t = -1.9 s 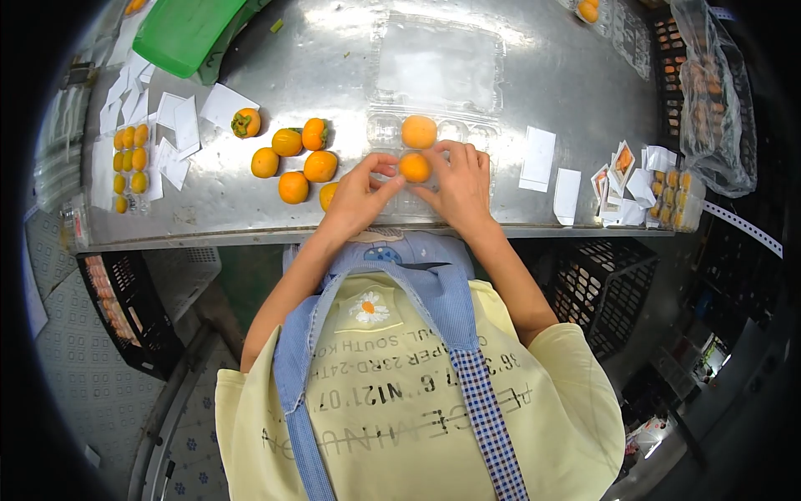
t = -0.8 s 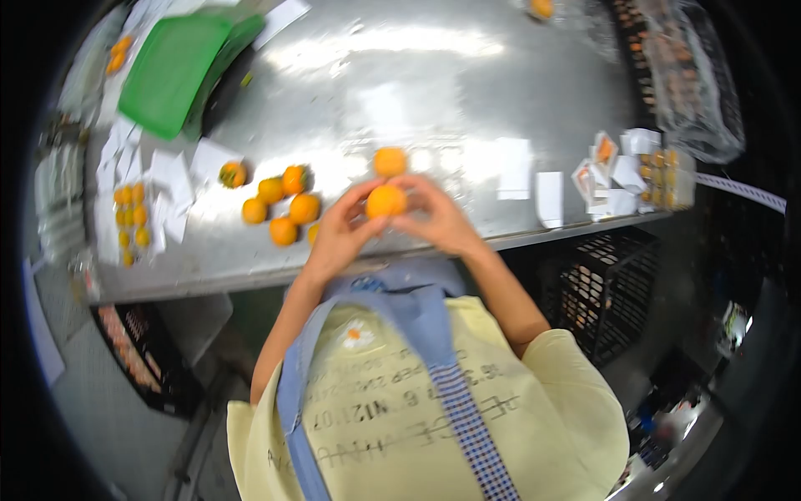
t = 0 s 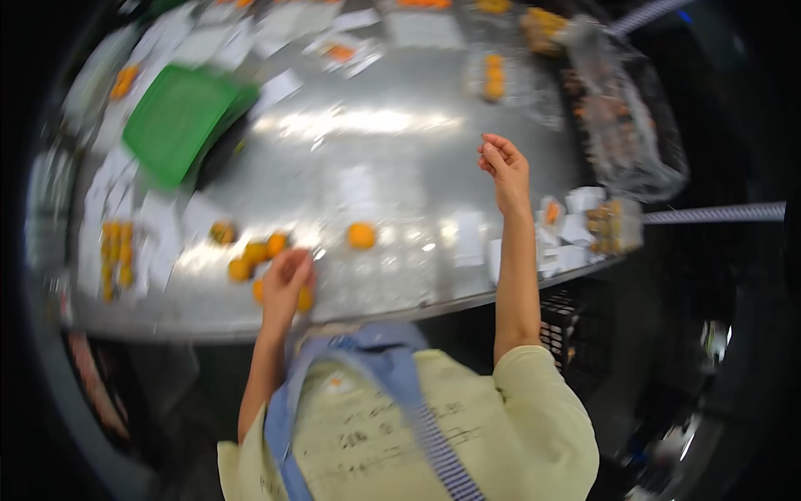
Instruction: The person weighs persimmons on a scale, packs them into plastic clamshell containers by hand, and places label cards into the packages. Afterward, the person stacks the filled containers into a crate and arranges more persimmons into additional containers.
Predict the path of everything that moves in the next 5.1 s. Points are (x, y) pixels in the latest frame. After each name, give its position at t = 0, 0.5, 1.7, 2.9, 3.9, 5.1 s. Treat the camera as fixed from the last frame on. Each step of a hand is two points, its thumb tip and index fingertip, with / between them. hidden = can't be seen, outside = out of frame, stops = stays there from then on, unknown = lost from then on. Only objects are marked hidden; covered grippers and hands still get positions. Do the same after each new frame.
orange persimmon: (277, 244) (275, 244) (295, 282) (383, 248) (355, 269) hidden
yellow-orange persimmon: (304, 299) (304, 299) (304, 299) (304, 299) (304, 299) (338, 275)
left hand: (305, 263)/(305, 251) (219, 281)/(219, 272) (287, 306)/(274, 271) (315, 282)/(319, 265) (247, 295)/(249, 287) (271, 302)/(265, 281)
right hand: (489, 145)/(485, 137) (270, 258)/(272, 229) (308, 279)/(301, 267) (377, 270)/(383, 236) (363, 278)/(349, 260) (344, 292)/(339, 252)

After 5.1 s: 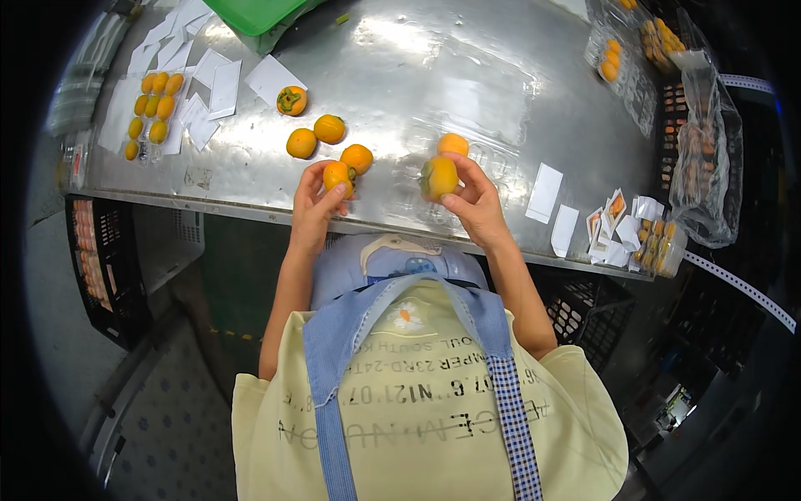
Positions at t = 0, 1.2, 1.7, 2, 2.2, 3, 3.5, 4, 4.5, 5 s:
yellow-orange persimmon: (438, 177) (496, 159) (482, 159) (484, 157) (484, 157) (484, 157) (484, 157) (484, 157) (486, 156) (448, 159)
orange persimmon: (338, 178) (383, 191) (388, 187) (406, 186) (419, 186) (411, 181) (457, 176) (474, 187) stops
left hand: (341, 185)/(337, 162) (388, 187)/(399, 168) (390, 186)/(403, 161) (419, 209)/(402, 152) (428, 214)/(416, 158) (420, 205)/(403, 149) (424, 211)/(412, 152) (391, 189)/(391, 165) (387, 187)/(389, 169) (392, 194)/(384, 162)
right hand: (441, 198)/(444, 154) (492, 177)/(506, 146) (484, 175)/(489, 144) (477, 177)/(487, 143) (437, 202)/(440, 163) (428, 204)/(440, 162) (452, 200)/(472, 161) (475, 202)/(490, 178) (482, 169)/(495, 148) (452, 177)/(462, 147)

